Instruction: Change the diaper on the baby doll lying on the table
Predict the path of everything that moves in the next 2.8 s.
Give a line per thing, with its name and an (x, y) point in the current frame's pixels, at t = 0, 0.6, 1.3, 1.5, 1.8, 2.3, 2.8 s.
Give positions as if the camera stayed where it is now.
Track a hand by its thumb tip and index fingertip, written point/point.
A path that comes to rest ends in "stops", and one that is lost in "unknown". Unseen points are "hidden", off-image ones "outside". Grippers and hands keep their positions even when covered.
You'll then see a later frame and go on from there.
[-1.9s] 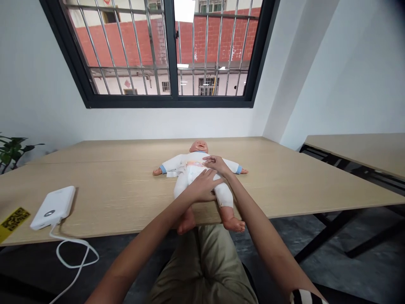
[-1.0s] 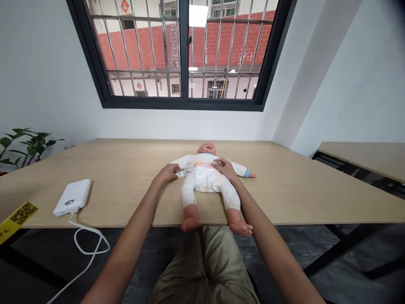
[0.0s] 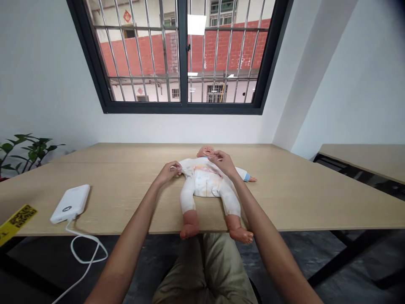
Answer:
left hand: (182, 170)/(180, 170) (183, 169)/(180, 169) (183, 170)/(183, 169) (184, 171)/(184, 170) (190, 169)/(191, 170) (205, 175)/(205, 175) (204, 176)/(204, 175)
right hand: (207, 159)/(208, 157) (185, 168)/(184, 166) (190, 167)/(187, 168) (187, 169)/(185, 169) (196, 156)/(193, 155) (204, 172)/(201, 168) (206, 170)/(201, 166)

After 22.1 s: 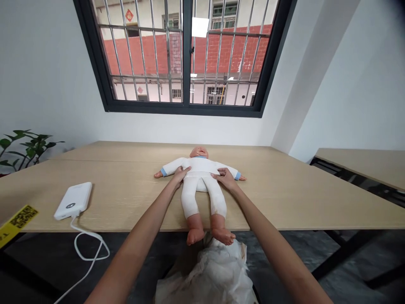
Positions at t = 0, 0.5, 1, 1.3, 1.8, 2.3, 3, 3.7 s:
white disposable diaper: (214, 272) (214, 272) (214, 272) (214, 272) (214, 272) (213, 290) (212, 290) (207, 292)
left hand: (194, 166)/(191, 166) (186, 175)/(186, 170) (188, 177)/(187, 175) (189, 174)/(186, 174) (181, 167)/(179, 166) (212, 266)/(215, 257) (209, 257)/(211, 244) (189, 248)/(188, 245)
right hand: (212, 175)/(218, 170) (216, 175)/(214, 175) (211, 176)/(211, 171) (211, 175)/(211, 168) (215, 171)/(218, 164) (249, 254)/(256, 275) (229, 245)/(233, 257) (239, 268)/(237, 264)

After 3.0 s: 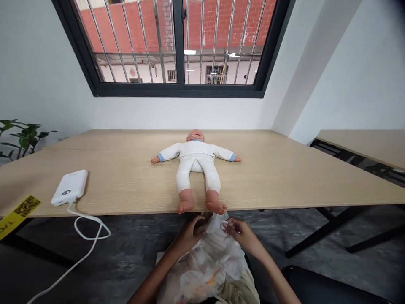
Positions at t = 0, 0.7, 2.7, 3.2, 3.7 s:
white disposable diaper: (206, 260) (202, 261) (245, 275) hidden hidden
left hand: (204, 233)/(206, 222) (186, 226)/(185, 224) unknown
right hand: (223, 223)/(227, 232) (232, 241)/(230, 238) (250, 260)/(249, 262) unknown

